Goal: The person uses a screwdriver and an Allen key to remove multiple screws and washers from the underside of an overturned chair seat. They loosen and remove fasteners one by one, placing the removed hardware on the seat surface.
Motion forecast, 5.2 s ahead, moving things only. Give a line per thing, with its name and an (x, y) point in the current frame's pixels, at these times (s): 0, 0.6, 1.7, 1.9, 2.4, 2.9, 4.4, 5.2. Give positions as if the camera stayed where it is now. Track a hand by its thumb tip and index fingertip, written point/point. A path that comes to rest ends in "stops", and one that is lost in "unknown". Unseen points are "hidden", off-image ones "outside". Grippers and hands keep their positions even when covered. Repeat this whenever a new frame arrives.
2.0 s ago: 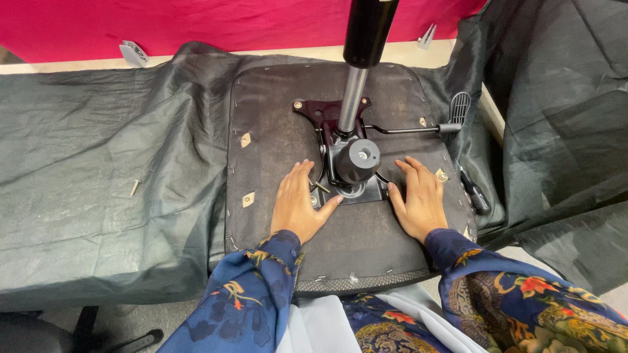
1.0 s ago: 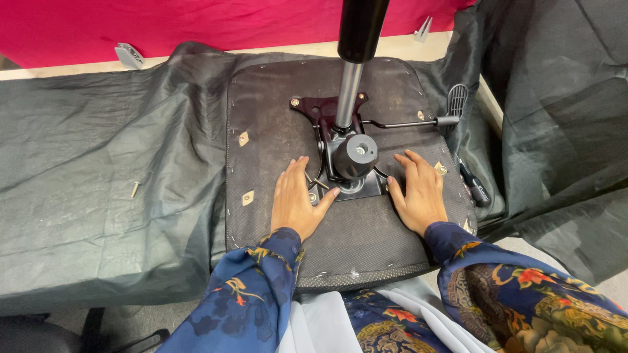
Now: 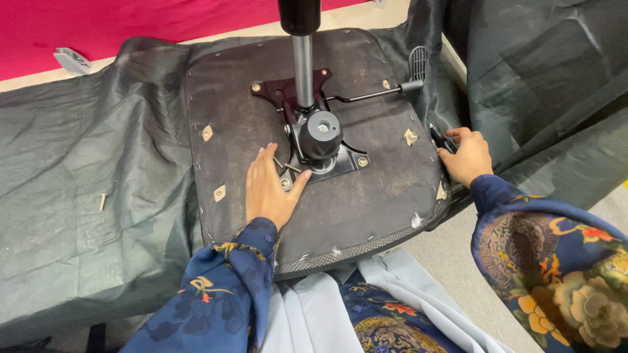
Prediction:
black-handled screwdriver: (443, 140) (449, 139) (416, 137) (397, 150) (391, 146) (381, 142) (374, 147) (374, 147)
red and black screwdriver: hidden (442, 149) (398, 141) (380, 156) (377, 154) (377, 154) (396, 130) (387, 127)
long loose screw: (292, 168) (292, 168) (292, 168) (292, 168) (292, 168) (292, 168) (278, 168) hidden
left hand: (307, 173)/(272, 145) (308, 172)/(273, 145) (306, 171)/(272, 145) (305, 172)/(272, 145) (307, 172)/(273, 145) (307, 173)/(274, 147) (280, 169)/(271, 167) (301, 179)/(282, 155)
right hand: (439, 151)/(451, 133) (437, 160)/(463, 140) (396, 172)/(417, 149) (388, 189)/(406, 160) (396, 152)/(402, 148) (386, 156)/(397, 142) (399, 120)/(415, 87) (394, 96)/(396, 68)

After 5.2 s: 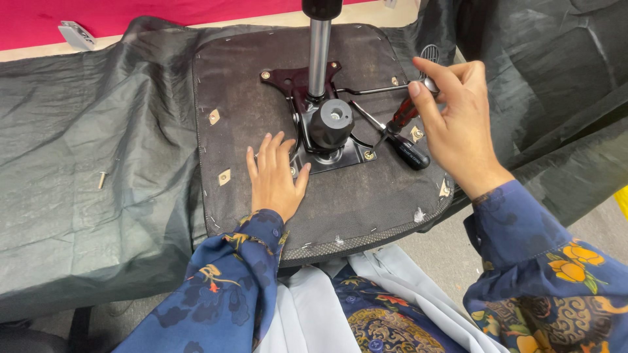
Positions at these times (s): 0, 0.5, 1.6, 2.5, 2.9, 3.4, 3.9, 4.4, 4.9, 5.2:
black-handled screwdriver: (391, 136) (391, 136) (391, 136) (391, 136) (398, 132) (468, 100) (434, 119) (421, 113) (426, 103) (419, 101)
red and black screwdriver: (400, 118) (388, 118) (389, 112) (394, 134) (393, 144) stops
left hand: (308, 166)/(291, 142) (305, 164)/(287, 143) (304, 166)/(286, 145) (325, 183)/(315, 176) (383, 191)/(373, 151) (382, 188)/(372, 151) (377, 180)/(374, 149) stops
right hand: (411, 87)/(415, 59) (396, 95)/(406, 81) (398, 89)/(396, 71) (406, 139)/(425, 143) (413, 157)/(418, 136) (471, 82)/(477, 83) (426, 107)/(436, 94) (413, 76)/(418, 88) (423, 61)/(432, 86) (404, 88)/(422, 85)

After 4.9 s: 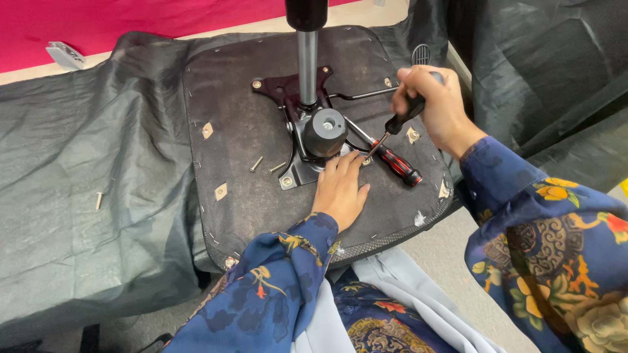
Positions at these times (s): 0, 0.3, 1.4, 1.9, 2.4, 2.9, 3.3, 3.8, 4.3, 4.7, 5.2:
black-handled screwdriver: (396, 124) (389, 124) stops
left hand: (368, 188)/(361, 156) (365, 188)/(359, 157) (347, 195)/(345, 171) (332, 184)/(328, 181) (330, 184)/(327, 180) stops
right hand: (402, 69)/(413, 93) (385, 97)/(403, 92) (381, 118)/(387, 96) (382, 111)/(396, 91) (382, 125)/(385, 95) (390, 127)/(383, 103) (391, 123)/(393, 106) (376, 107)/(385, 92) (382, 99)/(399, 87) (388, 123)/(383, 97) (398, 125)/(389, 100)

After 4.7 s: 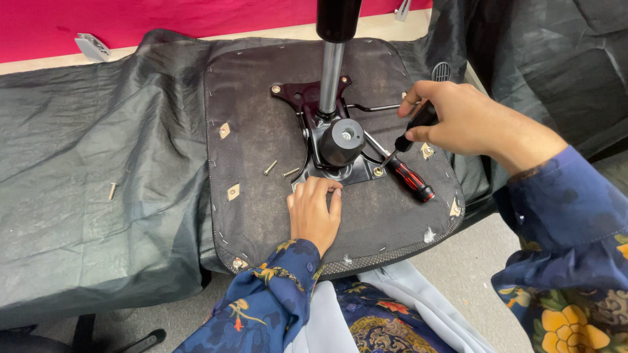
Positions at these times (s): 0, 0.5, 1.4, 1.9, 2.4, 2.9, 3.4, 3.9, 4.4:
black-handled screwdriver: (404, 142) (407, 141) (403, 142) (399, 144) (404, 145) (399, 147) (393, 147) (334, 159) (310, 165)
left hand: (338, 193)/(338, 188) (338, 193)/(338, 188) (333, 195)/(330, 181) (308, 189)/(282, 170) (298, 187)/(284, 173) (298, 188)/(284, 174) (297, 189)/(284, 174) (296, 193)/(289, 180) (296, 192)/(287, 180)
right hand: (406, 138)/(403, 112) (416, 141)/(409, 116) (404, 123)/(415, 107) (397, 125)/(409, 108) (398, 132)/(410, 100) (395, 134)/(413, 103) (392, 148)/(389, 116) (350, 158)/(355, 139) (316, 171)/(311, 152)

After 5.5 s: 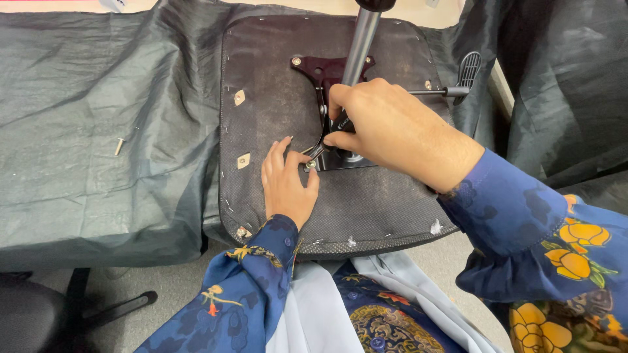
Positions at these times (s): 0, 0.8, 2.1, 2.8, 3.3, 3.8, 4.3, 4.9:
black-handled screwdriver: (335, 133) (328, 126) (323, 135) (322, 128) (316, 144) (324, 125) (323, 131) (369, 139)
right hand: (333, 143)/(343, 118) (321, 135)/(328, 112) (318, 136)/(321, 127) (321, 145)/(313, 130) (310, 141)/(312, 116) (314, 143)/(317, 110) (332, 145)/(314, 136) (412, 142)/(412, 143)

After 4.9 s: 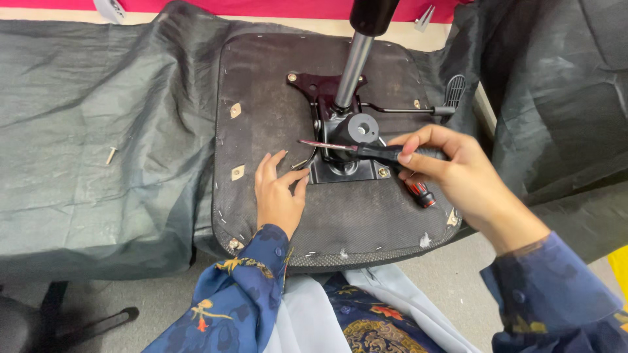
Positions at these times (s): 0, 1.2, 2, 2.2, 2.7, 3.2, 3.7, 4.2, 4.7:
black-handled screwdriver: (365, 151) (331, 205) (359, 161) (359, 154) (340, 160) (330, 143) (328, 142) (338, 143) (330, 145)
right hand: (405, 155)/(406, 156) (350, 228)/(335, 205) (365, 172)/(375, 145) (353, 163)/(367, 138) (332, 170)/(342, 144) (308, 151)/(313, 130) (315, 125)/(312, 137) (335, 107)/(342, 130) (308, 130)/(323, 113)

